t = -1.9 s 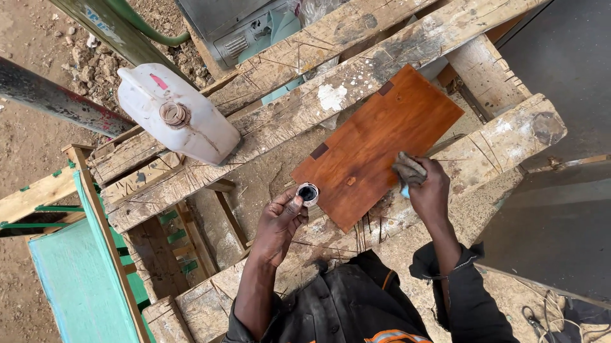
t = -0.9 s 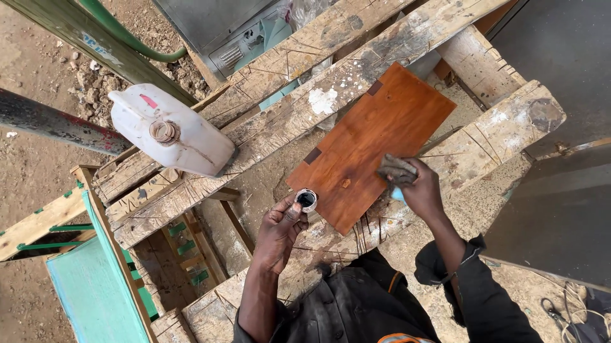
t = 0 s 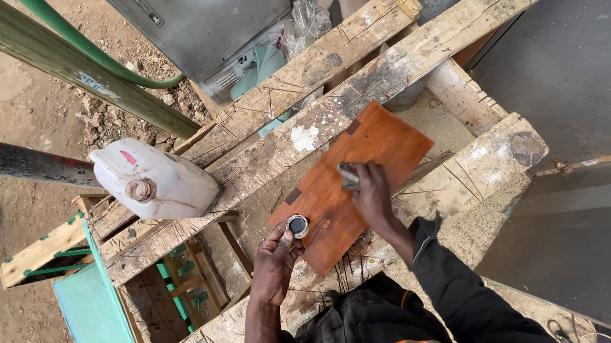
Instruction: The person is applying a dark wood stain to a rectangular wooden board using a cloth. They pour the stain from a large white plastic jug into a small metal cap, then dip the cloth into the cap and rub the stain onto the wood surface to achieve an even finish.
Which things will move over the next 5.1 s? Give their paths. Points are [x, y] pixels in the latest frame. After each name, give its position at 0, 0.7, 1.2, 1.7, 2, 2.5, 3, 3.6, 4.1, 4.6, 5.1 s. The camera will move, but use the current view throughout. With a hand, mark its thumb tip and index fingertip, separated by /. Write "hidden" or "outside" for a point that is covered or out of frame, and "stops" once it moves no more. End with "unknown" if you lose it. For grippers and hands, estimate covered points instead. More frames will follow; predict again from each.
small white cap: [297, 226] [320, 204] [319, 204] [312, 210] [318, 202] [321, 184] [313, 191] [304, 205] [300, 209] [298, 217] [312, 210]
stained grey cloth: [348, 177] [363, 147] [373, 126] [377, 108] [375, 147] [371, 218] [328, 235] [315, 210] [350, 122] [378, 96] [361, 132]
left hand: [294, 236]/[294, 220] [315, 212]/[315, 197] [315, 211]/[315, 199] [311, 218]/[309, 201] [316, 211]/[313, 195] [328, 188]/[316, 178] [309, 199]/[309, 186] [299, 213]/[299, 200] [296, 218]/[296, 202] [294, 226]/[293, 209] [311, 217]/[310, 199]
right hand: [348, 192]/[355, 169] [326, 210]/[322, 203] [384, 141]/[380, 120] [384, 124]/[376, 103] [323, 208]/[318, 199] [380, 222]/[360, 204] [344, 230]/[321, 217] [315, 208]/[308, 197] [354, 140]/[354, 120] [380, 117]/[378, 98] [367, 140]/[362, 127]

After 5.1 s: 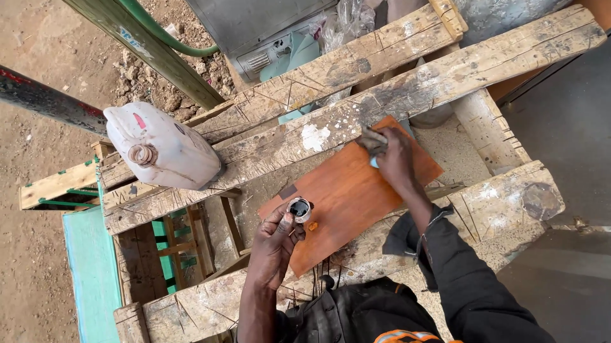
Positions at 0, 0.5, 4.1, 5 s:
small white cap: [299, 210] [304, 205] [259, 221] [268, 211]
stained grey cloth: [371, 143] [315, 230] [408, 170] [323, 209]
left hand: [296, 216]/[300, 199] [297, 210]/[305, 198] [252, 230]/[258, 211] [259, 219]/[265, 205]
right hand: [376, 153]/[373, 139] [328, 231]/[314, 212] [390, 158]/[402, 155] [323, 215]/[321, 206]

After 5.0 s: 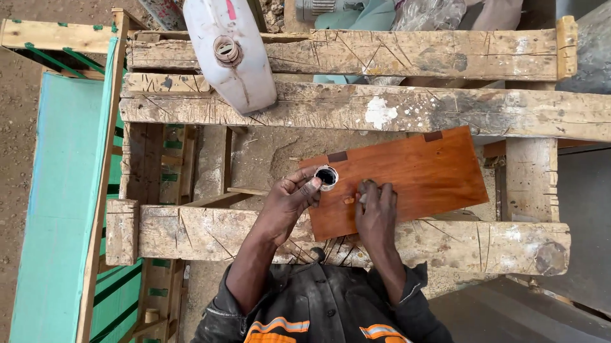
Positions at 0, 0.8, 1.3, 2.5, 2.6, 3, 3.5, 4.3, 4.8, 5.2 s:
small white cap: [326, 177] [301, 178] [300, 185] [308, 206] [313, 202] [342, 193] [360, 184] [395, 168] [366, 168] [375, 167]
stained grey cloth: [364, 193] [337, 161] [408, 184] [465, 224] [421, 212] [479, 206] [432, 171] [391, 205] [465, 160] [361, 184]
left hand: [316, 182]/[322, 169] [292, 183]/[298, 169] [291, 188]/[299, 176] [299, 207]/[310, 196] [304, 205]/[315, 194] [335, 195]/[342, 185] [356, 190]/[360, 176] [397, 170]/[386, 159] [361, 168]/[361, 160] [371, 167]/[371, 161]
right hand: [361, 200]/[364, 190] [338, 171]/[339, 154] [402, 188]/[410, 177] [457, 220]/[468, 218] [412, 213]/[423, 207] [471, 206]/[483, 202] [435, 182]/[436, 164] [392, 215]/[392, 196] [457, 164]/[472, 156] [361, 182]/[363, 168]

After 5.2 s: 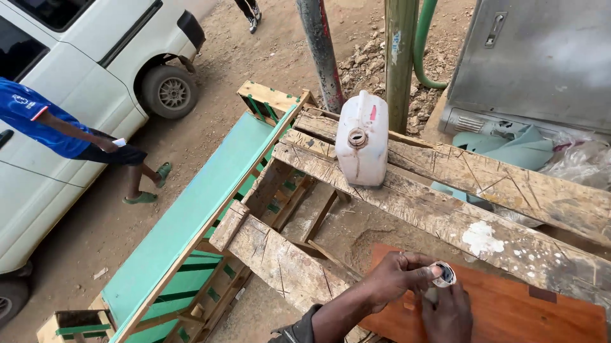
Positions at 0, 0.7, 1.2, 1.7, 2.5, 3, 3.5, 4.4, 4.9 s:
small white cap: [442, 274] [428, 277] [419, 270] [390, 258] [361, 257] [366, 272] [421, 293] [417, 265] [411, 262]
stained grey cloth: [431, 294] [528, 304] [478, 292] [435, 282] [384, 321] [363, 322] [385, 339] [388, 285] [398, 274]
left hand: [436, 271]/[442, 268] [423, 276]/[432, 272] [414, 269]/[423, 265] [381, 256]/[391, 254] [353, 254]/[365, 252] [359, 268]/[370, 267] [425, 306]/[434, 281] [422, 274]/[424, 252] [414, 270]/[416, 250]
right hand: [432, 292]/[440, 280] [526, 315]/[532, 294] [398, 282]/[400, 265] [430, 290]/[436, 272] [384, 330]/[386, 305] [360, 326]/[363, 308] outside/[394, 323] [388, 298]/[385, 277] [389, 281]/[393, 270]

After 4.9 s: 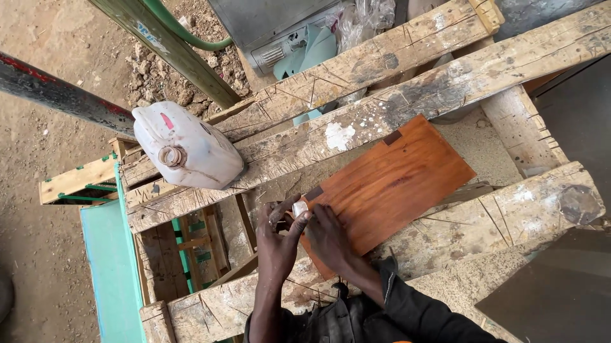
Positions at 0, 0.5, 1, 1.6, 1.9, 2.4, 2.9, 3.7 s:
small white cap: [301, 210] [301, 214] [303, 218] [282, 224] [278, 228] [273, 247] [232, 269] [212, 279]
stained grey cloth: [311, 217] [368, 156] [444, 116] [422, 160] [330, 247] [387, 213] [427, 212] [290, 244]
left hand: [306, 214]/[297, 196] [308, 218]/[296, 200] [310, 221]/[300, 206] [288, 228]/[282, 217] [283, 233]/[272, 221] [282, 262]/[269, 238] [237, 282]/[228, 260] [220, 292]/[208, 267]
right hand: [311, 229]/[306, 219] [371, 167]/[365, 152] [443, 128]/[448, 108] [425, 168]/[423, 149] [335, 259]/[324, 250] [392, 221]/[387, 198] [430, 222]/[429, 201] [282, 253]/[284, 226]

